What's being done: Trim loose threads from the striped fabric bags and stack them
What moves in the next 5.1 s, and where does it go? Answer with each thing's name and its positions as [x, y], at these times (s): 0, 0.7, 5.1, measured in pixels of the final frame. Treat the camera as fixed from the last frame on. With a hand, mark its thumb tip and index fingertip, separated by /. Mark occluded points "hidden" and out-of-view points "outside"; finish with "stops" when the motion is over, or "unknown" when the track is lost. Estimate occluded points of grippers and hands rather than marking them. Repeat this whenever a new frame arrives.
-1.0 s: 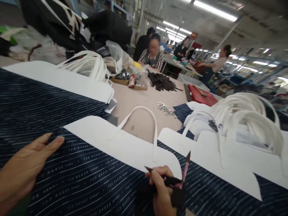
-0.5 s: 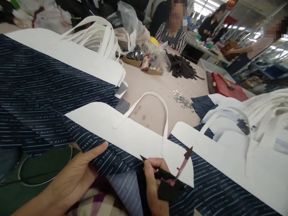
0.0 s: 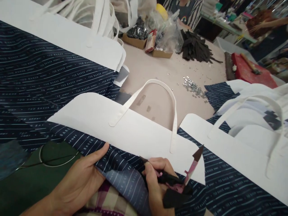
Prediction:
pink and black thread snips: [175, 182] [170, 182] [180, 168]
navy striped bag panel with white handle: [126, 150] [127, 152] [265, 170]
navy striped bag panel with white handle: [56, 60] [56, 60] [135, 148]
left hand: [112, 152]/[110, 132] [111, 145]/[108, 134] [93, 155]/[99, 140]
right hand: [149, 161]/[146, 172] [145, 161]/[144, 172] [158, 149]/[155, 153]

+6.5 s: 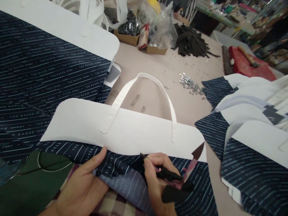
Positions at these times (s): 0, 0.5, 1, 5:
pink and black thread snips: [175, 179] [178, 179] [170, 178] [188, 172]
navy striped bag panel with white handle: [128, 156] [129, 156] [130, 156] [286, 184]
navy striped bag panel with white handle: [54, 54] [54, 54] [54, 54] [140, 145]
left hand: [104, 146]/[112, 141] [105, 148]/[111, 141] [108, 149]/[115, 141] [99, 141]/[103, 127]
right hand: [149, 157]/[146, 169] [152, 158]/[151, 170] [145, 158]/[143, 169] [164, 149]/[161, 153]

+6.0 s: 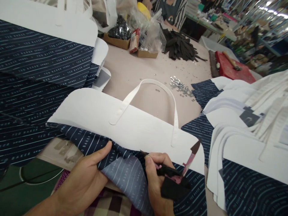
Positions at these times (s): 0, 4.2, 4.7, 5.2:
pink and black thread snips: [173, 176] outside [180, 179] [182, 178]
navy striped bag panel with white handle: [130, 150] [255, 175] stops
navy striped bag panel with white handle: [45, 51] [126, 151] [131, 149] [127, 147]
left hand: [112, 143]/[115, 132] [68, 120]/[68, 111] [111, 154]/[111, 136] [124, 142]/[129, 136]
right hand: [150, 155]/[147, 163] [198, 188]/[191, 194] [156, 155]/[153, 160] [157, 154]/[154, 159]

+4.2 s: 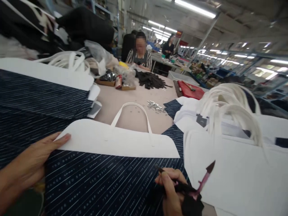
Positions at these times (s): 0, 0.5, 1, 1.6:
pink and black thread snips: [189, 192] [155, 171] stops
navy striped bag panel with white handle: [115, 165] [117, 160] [116, 157] [114, 158]
left hand: [68, 141]/[67, 136] [101, 158]/[101, 151] [112, 154]/[117, 151] [112, 157]/[114, 157]
right hand: [164, 171]/[163, 181] [136, 157]/[136, 164] [138, 157]/[136, 163] [135, 157]/[134, 165]

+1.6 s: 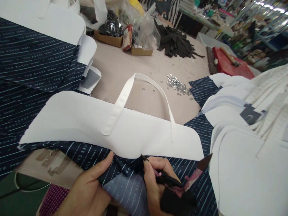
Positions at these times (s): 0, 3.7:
navy striped bag panel with white handle: [119, 153] outside
left hand: [116, 150]/[120, 146] [267, 184]/[251, 151]

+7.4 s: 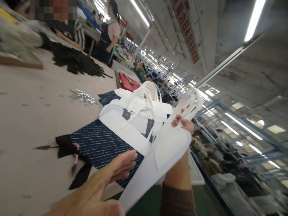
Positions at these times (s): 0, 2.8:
stack of white-backed bag panels with handles: [160, 159] [197, 148]
left hand: [120, 215]/[127, 157] [132, 134]/[127, 125]
right hand: [182, 115]/[182, 112] [270, 112]/outside

